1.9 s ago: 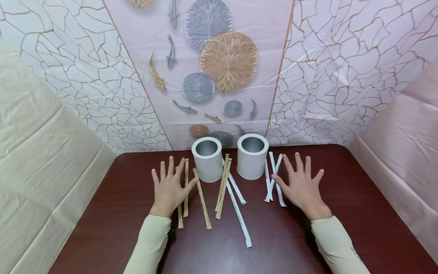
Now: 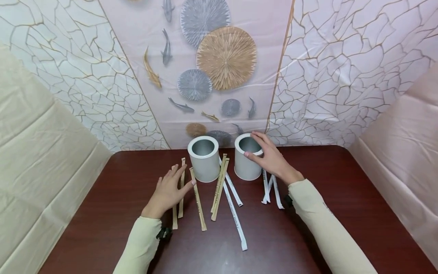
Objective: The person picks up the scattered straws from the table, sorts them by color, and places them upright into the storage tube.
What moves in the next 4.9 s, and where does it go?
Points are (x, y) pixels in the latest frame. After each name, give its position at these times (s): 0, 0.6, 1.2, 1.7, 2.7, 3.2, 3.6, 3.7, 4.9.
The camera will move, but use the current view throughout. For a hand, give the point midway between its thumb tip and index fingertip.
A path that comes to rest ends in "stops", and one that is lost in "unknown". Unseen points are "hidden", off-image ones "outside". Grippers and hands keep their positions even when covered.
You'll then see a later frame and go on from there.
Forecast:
brown paper-wrapped straw: (182, 188) (182, 188) (183, 189) (180, 181) (215, 131) (225, 115) (240, 124) (245, 130) (262, 149)
left hand: (195, 172) (187, 179) (187, 184) (185, 175) (220, 131) (230, 115) (244, 123) (248, 127) (206, 171)

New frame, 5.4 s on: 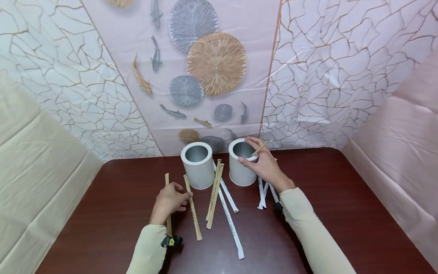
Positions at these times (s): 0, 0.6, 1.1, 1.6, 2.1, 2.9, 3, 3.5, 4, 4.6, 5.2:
brown paper-wrapped straw: (192, 207) (191, 207) (183, 188) (201, 153) (223, 117) (244, 136) (245, 138) (246, 145) stops
left hand: (192, 192) (194, 199) (185, 180) (205, 150) (228, 117) (246, 136) (246, 137) (237, 146) (210, 178) (217, 195) (219, 197)

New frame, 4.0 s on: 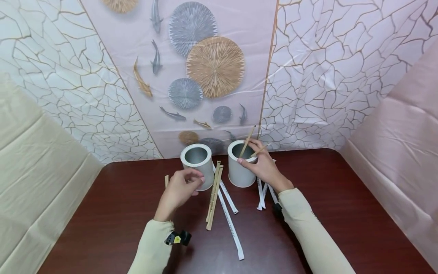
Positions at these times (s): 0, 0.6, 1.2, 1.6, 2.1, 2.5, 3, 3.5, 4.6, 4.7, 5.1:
brown paper-wrapped straw: (213, 191) (213, 191) (215, 191) (219, 169) (216, 133) (223, 116) (232, 138) (230, 149) stops
left hand: (209, 179) (217, 196) (218, 198) (223, 173) (221, 139) (229, 124) (237, 145) (227, 143) (221, 197) stops

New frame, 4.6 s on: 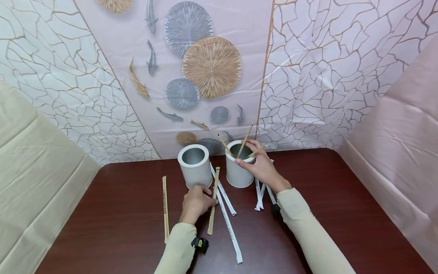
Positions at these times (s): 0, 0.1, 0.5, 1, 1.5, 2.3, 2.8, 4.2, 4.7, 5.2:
brown paper-wrapped straw: (214, 200) (214, 200) (214, 199) (215, 160) (222, 120) (240, 148) (251, 156) stops
brown paper-wrapped straw: (166, 209) (166, 209) (166, 209) (166, 209) (166, 209) (166, 209) (166, 209) (166, 209) (167, 210) (167, 193)
left hand: (219, 198) (218, 199) (219, 196) (221, 160) (230, 127) (242, 147) (240, 150) (166, 197) (170, 205) (171, 186)

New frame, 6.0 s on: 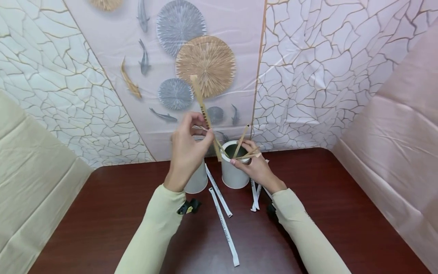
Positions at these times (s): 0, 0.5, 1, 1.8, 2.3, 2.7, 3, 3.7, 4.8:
brown paper-wrapped straw: (207, 120) (231, 145) (229, 144) (234, 145) (228, 150) (222, 146) stops
left hand: (214, 127) (236, 146) (233, 146) (240, 141) (231, 144) (212, 134) (188, 132) (197, 152) (199, 155)
right hand: (238, 152) (238, 152) (238, 151) (238, 150) (238, 151) (238, 151) (237, 151) (238, 151) (252, 156)

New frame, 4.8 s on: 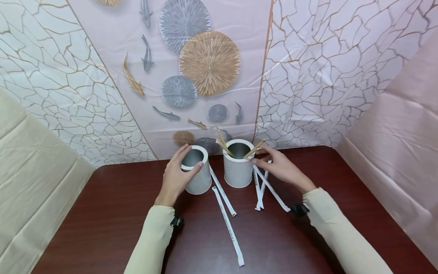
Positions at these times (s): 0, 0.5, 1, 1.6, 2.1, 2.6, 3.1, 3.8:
white paper-wrapped straw: (270, 187) (270, 187) (267, 186) (281, 164) (263, 128) (211, 113) (187, 140) (183, 163)
right hand: (257, 154) (266, 174) (267, 177) (282, 153) (264, 121) (215, 108) (191, 137) (216, 142)

